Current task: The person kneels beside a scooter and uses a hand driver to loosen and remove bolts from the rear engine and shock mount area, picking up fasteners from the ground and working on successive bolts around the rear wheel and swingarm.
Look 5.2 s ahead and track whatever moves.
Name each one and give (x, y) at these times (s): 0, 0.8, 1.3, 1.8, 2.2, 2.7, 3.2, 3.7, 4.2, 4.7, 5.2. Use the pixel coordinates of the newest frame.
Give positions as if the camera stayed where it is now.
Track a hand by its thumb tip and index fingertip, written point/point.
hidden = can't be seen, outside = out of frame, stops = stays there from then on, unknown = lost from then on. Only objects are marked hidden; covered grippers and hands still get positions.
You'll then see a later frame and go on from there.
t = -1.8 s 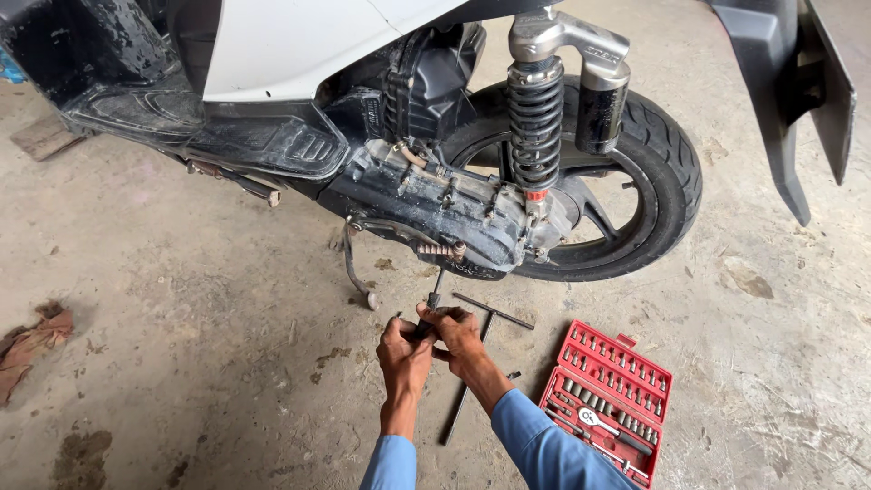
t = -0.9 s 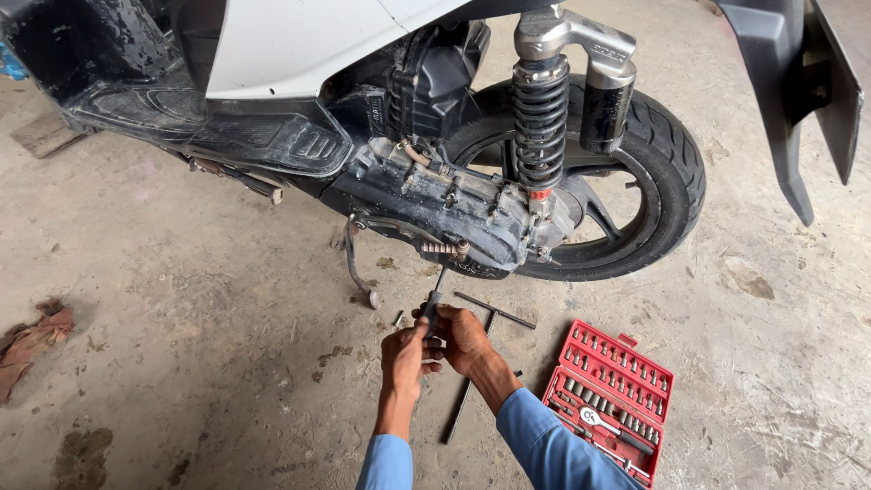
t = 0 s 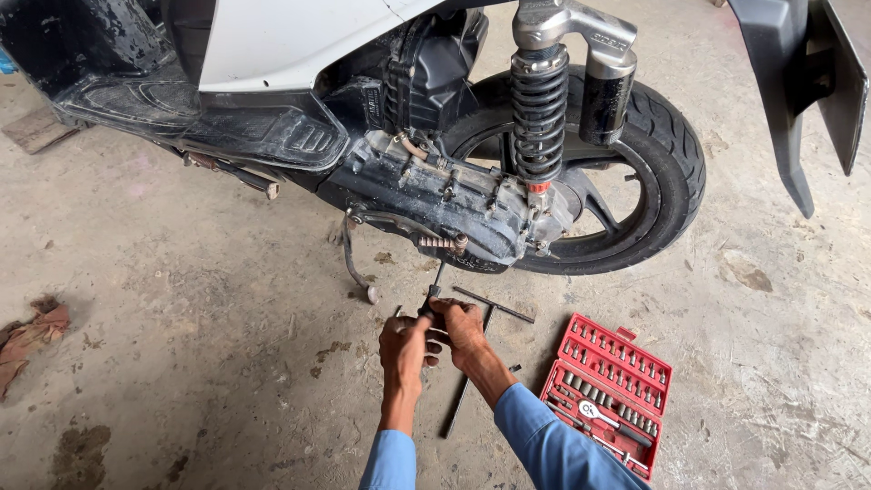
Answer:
left hand: (426, 311)/(422, 320) (438, 318)/(428, 320) (419, 307)/(431, 322) (436, 312)/(430, 325) (437, 320)/(418, 319) (415, 307)/(440, 328) (437, 314)/(431, 318) (426, 311)/(424, 320) (427, 306)/(437, 319) (440, 315)/(423, 314) (418, 309)/(442, 325)
right hand: (428, 295)/(425, 302) (419, 294)/(428, 308) (430, 294)/(420, 300) (441, 293)/(424, 298) (419, 299)/(427, 309) (436, 302)/(425, 306) (426, 298)/(432, 308) (431, 300)/(427, 306) (442, 298)/(424, 300) (424, 299)/(434, 306) (445, 304)/(425, 304)

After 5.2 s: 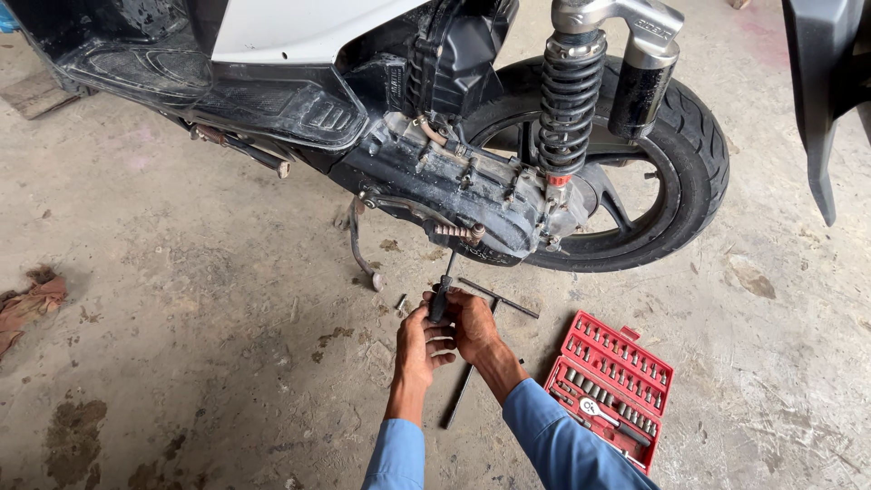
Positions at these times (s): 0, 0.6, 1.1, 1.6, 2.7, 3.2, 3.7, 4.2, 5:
left hand: (425, 298)/(447, 315) (445, 311)/(432, 308) (426, 296)/(443, 312) (444, 306)/(432, 307) (440, 301)/(441, 315) (442, 305)/(427, 303) (429, 295)/(442, 314) (444, 306)/(428, 305) (441, 295)/(436, 306)
right hand: (451, 294)/(431, 293) (430, 288)/(439, 296) (445, 289)/(431, 292) (434, 284)/(440, 295) (449, 287)/(428, 296) (434, 290)/(433, 296) (444, 287)/(423, 295) (427, 290)/(437, 295) (440, 283)/(434, 291)

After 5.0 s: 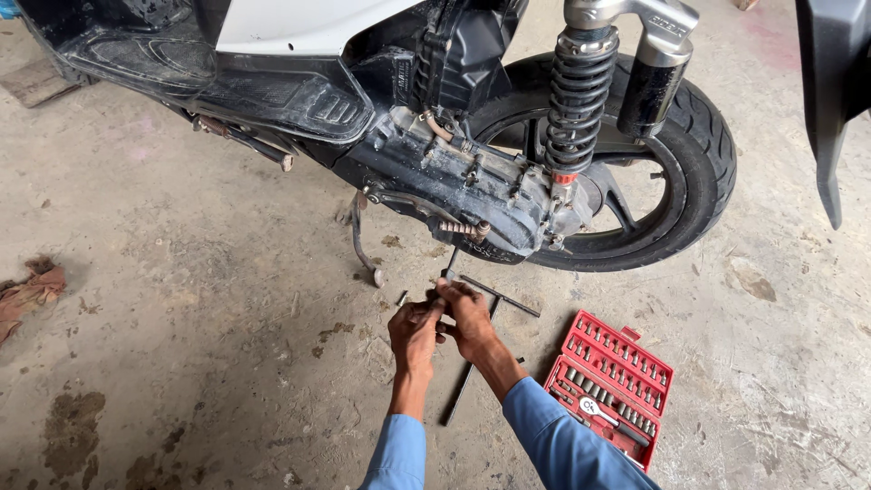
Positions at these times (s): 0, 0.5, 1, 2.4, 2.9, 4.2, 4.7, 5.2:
black-handled hand driver: (444, 282) (446, 282) (442, 281) (446, 280) (446, 280) (448, 288) (454, 304) (505, 359)
left hand: (443, 292)/(438, 303) (439, 295)/(431, 299) (442, 288)/(439, 298) (428, 280)/(446, 303) (428, 287)/(441, 288) (418, 309)/(419, 304) (409, 320)/(400, 317) (459, 320)/(448, 316)
right hand: (442, 280)/(436, 288) (437, 283)/(438, 288) (445, 276)/(434, 287) (432, 271)/(431, 280) (436, 247)/(439, 268) (455, 249)/(445, 251) (461, 275)/(457, 268) (500, 330)/(499, 320)

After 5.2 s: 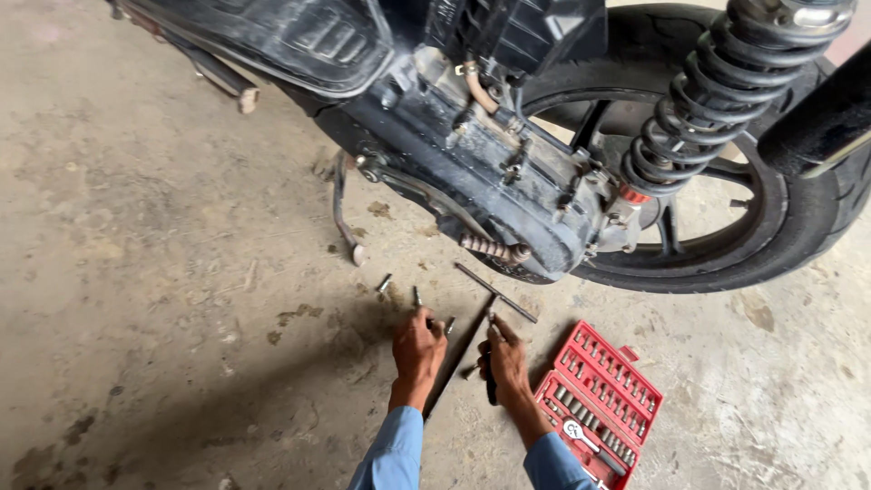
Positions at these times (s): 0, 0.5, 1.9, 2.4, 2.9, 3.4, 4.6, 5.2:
black-handled hand driver: (489, 357) (478, 374) (378, 294) (418, 275) (426, 275) (425, 273) (409, 271) (426, 292)
long silver bolt: (449, 325) (450, 310) (427, 153) (483, 158) (488, 159) (478, 153) (478, 165) (492, 163)
ribbed kick-start pedal: (490, 248) (490, 248) (490, 248) (490, 248) (490, 248) (490, 248) (495, 250) (504, 259)
left hand: (446, 312)/(434, 305) (459, 304)/(452, 312) (418, 185)/(415, 162) (463, 180)/(468, 160) (475, 179)/(474, 160) (469, 170)/(472, 148) (464, 184)/(471, 167) (479, 183)/(482, 167)
right hand: (488, 326)/(488, 311) (470, 345)/(466, 325) (407, 266)/(407, 250) (407, 277)/(392, 261) (423, 273)/(406, 258) (453, 249)/(417, 250) (489, 261)/(432, 272) (443, 272)/(425, 278)

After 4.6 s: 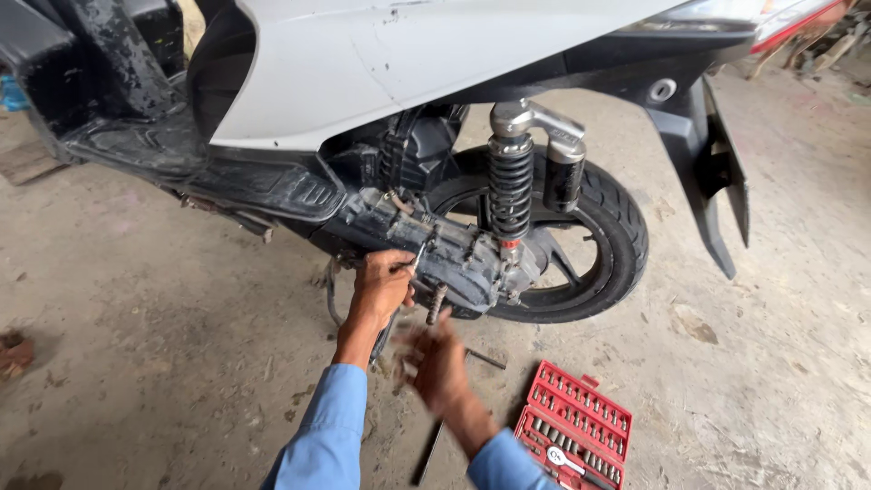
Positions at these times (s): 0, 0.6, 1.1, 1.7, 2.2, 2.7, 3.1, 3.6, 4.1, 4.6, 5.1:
black-handled hand driver: (385, 338) (394, 342) (402, 318) (407, 306) (413, 298) (407, 284) (407, 286) (413, 293) stops
left hand: (411, 269)/(416, 258) (422, 267)/(424, 257) (415, 264)/(409, 263) (398, 303)/(395, 326) (402, 301)/(403, 321) (410, 297)/(390, 301) (416, 300)/(395, 300) (407, 300)/(405, 315) (417, 298)/(405, 314) (401, 298)/(405, 320) (418, 303)/(388, 316)
right hand: (439, 318)/(401, 335) (402, 325)/(392, 333) (411, 316)/(407, 327) (407, 311)/(399, 319) (414, 318)/(398, 314) (397, 323)/(388, 328) (400, 328)/(393, 328) (407, 330)/(393, 325) (406, 318)/(396, 329) (418, 320)/(391, 329) (404, 322)/(392, 334)

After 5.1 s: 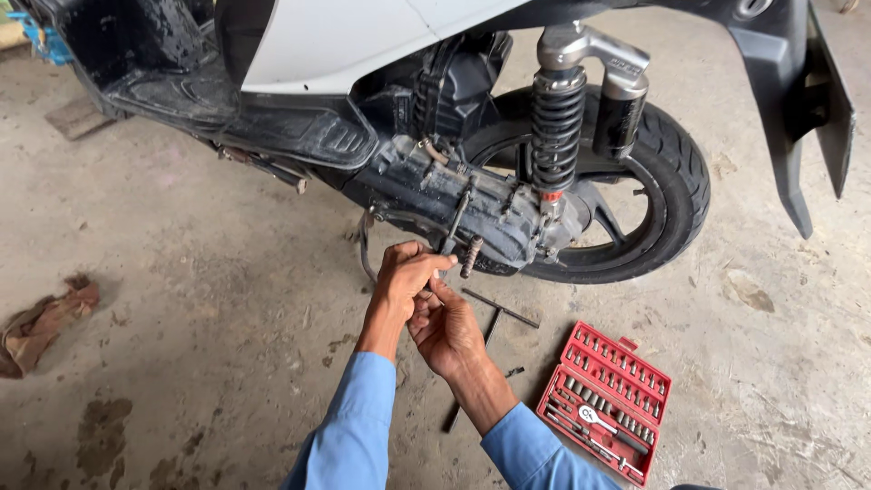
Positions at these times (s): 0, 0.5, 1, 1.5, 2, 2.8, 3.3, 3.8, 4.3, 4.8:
left hand: (453, 256)/(422, 268) (439, 249)/(446, 270) (453, 254)/(436, 264) (436, 247)/(446, 275) (448, 256)/(438, 266) (442, 250)/(444, 270) (452, 254)/(432, 275) (444, 253)/(430, 273) (449, 243)/(428, 261) (448, 245)/(447, 260)
right hand: (438, 275)/(426, 286) (453, 279)/(428, 283) (434, 279)/(426, 288) (452, 281)/(429, 286) (444, 270)/(430, 283) (454, 275)/(427, 280) (447, 272)/(433, 289) (454, 273)/(430, 284) (440, 271)/(430, 279) (459, 271)/(434, 279)

